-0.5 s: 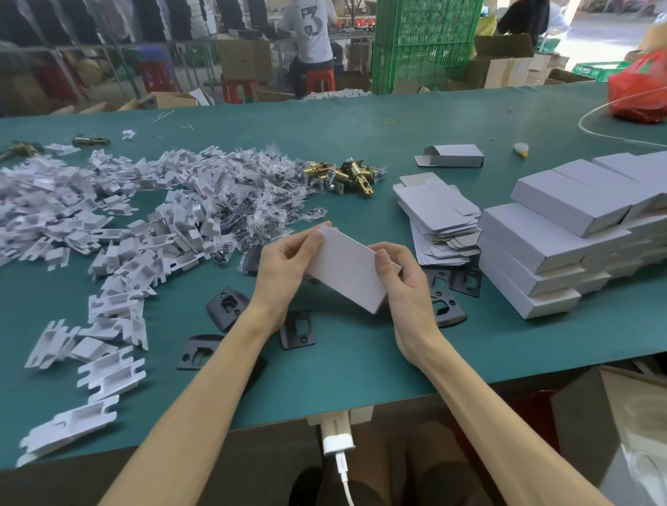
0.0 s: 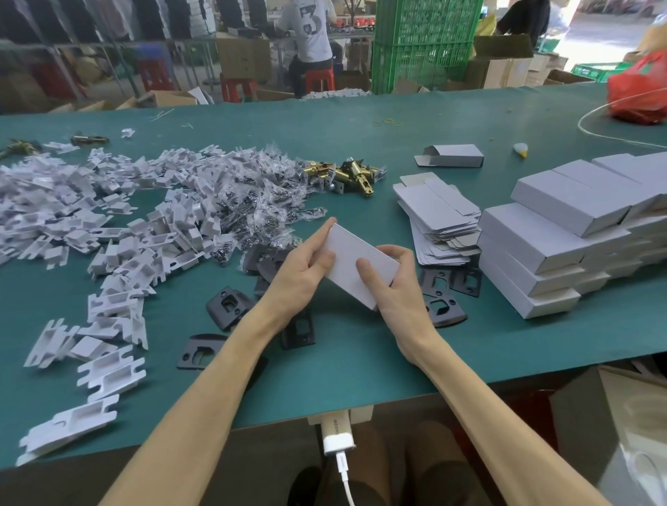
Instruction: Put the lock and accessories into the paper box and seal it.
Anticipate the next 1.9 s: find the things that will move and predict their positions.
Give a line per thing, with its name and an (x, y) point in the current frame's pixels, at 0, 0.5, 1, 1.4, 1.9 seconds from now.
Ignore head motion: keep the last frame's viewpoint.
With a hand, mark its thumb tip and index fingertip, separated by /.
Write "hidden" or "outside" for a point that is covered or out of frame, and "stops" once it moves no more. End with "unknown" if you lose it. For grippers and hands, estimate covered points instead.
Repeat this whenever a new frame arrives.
small white paper box: (356, 265) (349, 267) (537, 197) (537, 220) (541, 216)
left hand: (332, 253)/(333, 222) (322, 246)/(330, 228) (327, 242)/(344, 242) (330, 248)/(346, 255) (348, 260)/(354, 259)
right hand: (360, 260)/(377, 251) (330, 294)/(364, 240) (511, 214)/(555, 178) (524, 223)/(539, 206) (513, 230)/(520, 204)

